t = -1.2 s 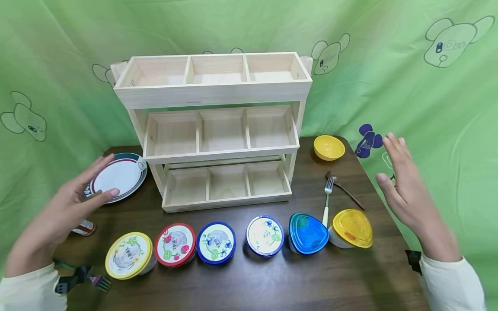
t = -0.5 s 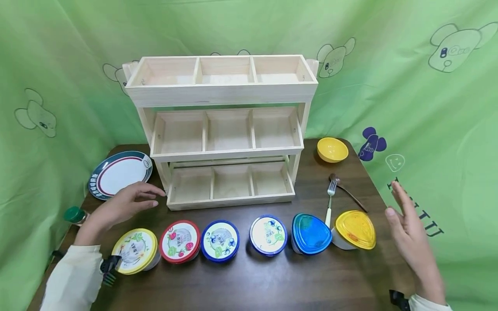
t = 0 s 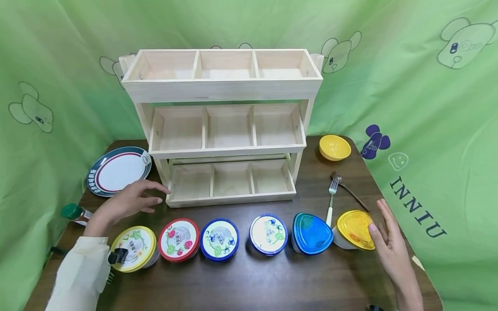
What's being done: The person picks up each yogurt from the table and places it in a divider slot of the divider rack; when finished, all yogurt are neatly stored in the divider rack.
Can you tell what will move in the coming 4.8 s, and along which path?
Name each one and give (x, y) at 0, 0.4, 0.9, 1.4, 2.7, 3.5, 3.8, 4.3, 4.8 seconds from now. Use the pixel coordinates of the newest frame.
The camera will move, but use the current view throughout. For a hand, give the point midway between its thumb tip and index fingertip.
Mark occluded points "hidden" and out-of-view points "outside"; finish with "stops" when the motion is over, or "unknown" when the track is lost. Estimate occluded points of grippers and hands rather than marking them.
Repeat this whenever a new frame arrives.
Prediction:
yogurt cup with yellow triangular lid: (356, 231) (356, 231) (356, 231) (356, 231) (356, 230) (356, 231) (360, 226) (371, 211) (364, 199)
right hand: (382, 213) (373, 224) (368, 225) (367, 226) (366, 232) (367, 236) (372, 230) (384, 214) (377, 206)

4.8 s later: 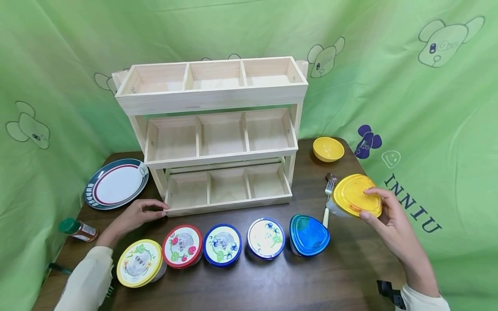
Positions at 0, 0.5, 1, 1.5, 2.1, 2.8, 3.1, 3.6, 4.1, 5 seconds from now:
yogurt cup with yellow triangular lid: (356, 197) (339, 189) (323, 178) (296, 157) (284, 138) (281, 130) (280, 129) (279, 129) stops
right hand: (369, 202) (351, 196) (334, 187) (307, 167) (295, 147) (292, 137) (287, 135) (288, 134) (284, 132) (333, 134)

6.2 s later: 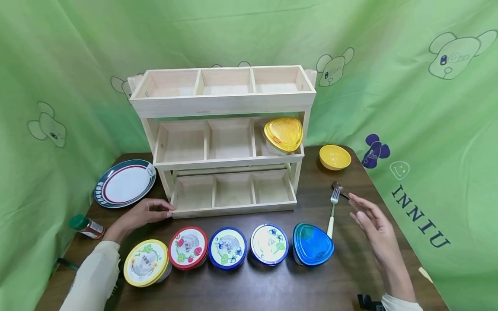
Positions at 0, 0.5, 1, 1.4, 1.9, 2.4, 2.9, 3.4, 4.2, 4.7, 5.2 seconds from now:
yogurt cup with blue triangular lid: (313, 244) (313, 244) (313, 244) (313, 244) (313, 244) (311, 244) (325, 230) (350, 205) (311, 191) (277, 187) (259, 169)
right hand: (362, 205) (349, 220) (334, 232) (329, 240) (324, 246) (323, 253) (340, 242) (364, 216) (326, 203) (293, 200) (275, 180)

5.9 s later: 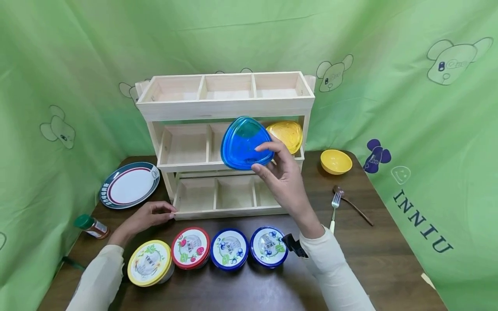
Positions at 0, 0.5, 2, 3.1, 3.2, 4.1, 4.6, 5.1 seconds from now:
yogurt cup with blue triangular lid: (247, 144) (235, 138) (226, 143) stops
right hand: (259, 158) (247, 148) (240, 143) (324, 171) (328, 178) (301, 227) (290, 250) (284, 255)

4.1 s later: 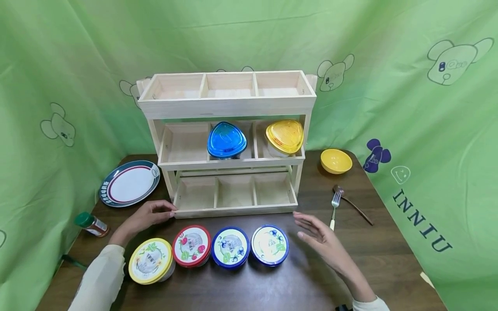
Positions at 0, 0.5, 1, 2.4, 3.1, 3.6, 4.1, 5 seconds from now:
round blue-rimmed blueberry yogurt cup: (269, 245) (269, 245) (269, 244) (281, 230) (289, 197) (263, 190) (224, 180) (185, 148)
right hand: (301, 226) (290, 248) (284, 254) (294, 239) (301, 209) (277, 201) (240, 190) (197, 160)

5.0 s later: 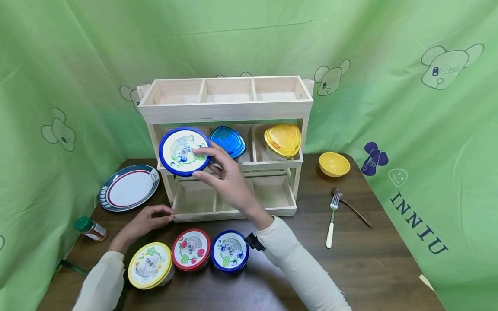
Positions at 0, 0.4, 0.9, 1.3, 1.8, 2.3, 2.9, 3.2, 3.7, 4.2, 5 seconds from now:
round blue-rimmed blueberry yogurt cup: (185, 151) (180, 144) (177, 142) (179, 143) (178, 145) (182, 147) stops
right hand: (197, 163) (188, 155) (183, 153) (183, 153) (182, 154) (186, 167) (223, 185) (249, 183) (270, 207) (259, 236) (235, 259)

